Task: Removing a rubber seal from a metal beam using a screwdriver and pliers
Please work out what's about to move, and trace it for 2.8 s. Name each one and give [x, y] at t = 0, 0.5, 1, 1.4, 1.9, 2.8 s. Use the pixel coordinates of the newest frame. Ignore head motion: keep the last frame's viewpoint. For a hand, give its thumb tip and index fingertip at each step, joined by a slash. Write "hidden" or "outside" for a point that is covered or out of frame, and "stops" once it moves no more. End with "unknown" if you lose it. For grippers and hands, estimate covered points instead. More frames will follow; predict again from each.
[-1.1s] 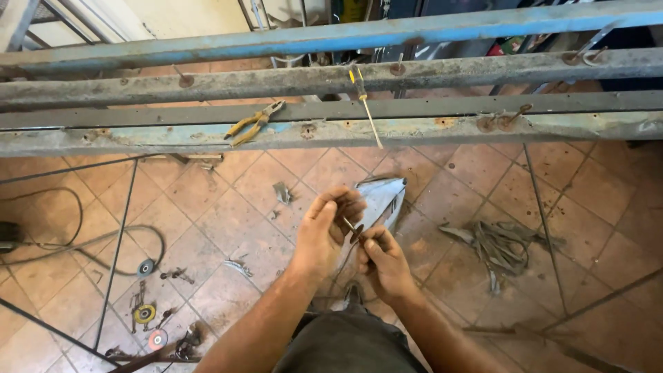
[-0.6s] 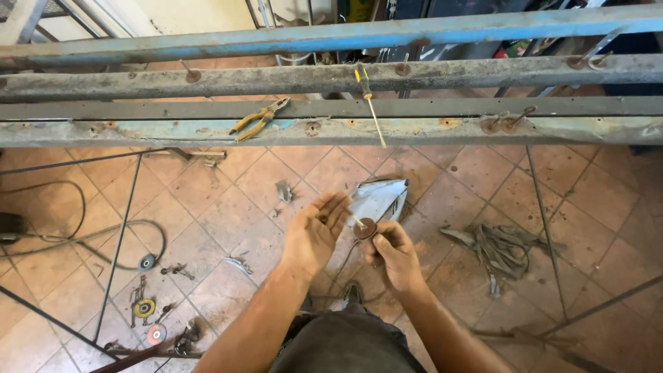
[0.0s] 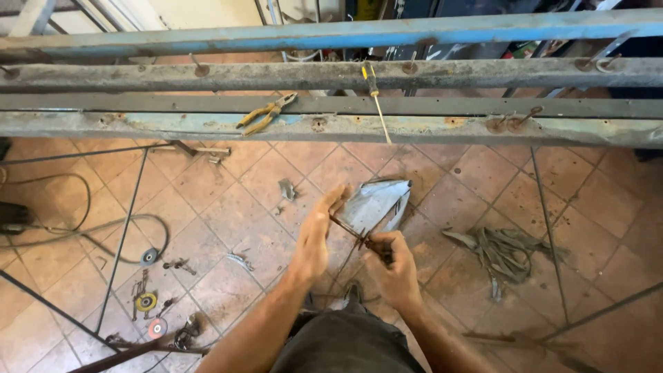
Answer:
rusty hook bolt with round washer: [360, 237] [366, 238] [366, 240] [365, 239] [305, 237] outside
left hand: [322, 210]/[342, 186] [333, 223]/[342, 194] [337, 218]/[342, 209] [338, 222]/[342, 211] [264, 217]/[270, 209] outside
right hand: [369, 249]/[374, 240] [376, 244]/[375, 241] [377, 239]/[372, 251] [374, 245]/[366, 247] [328, 241]/[323, 244] [17, 318]/[26, 329]

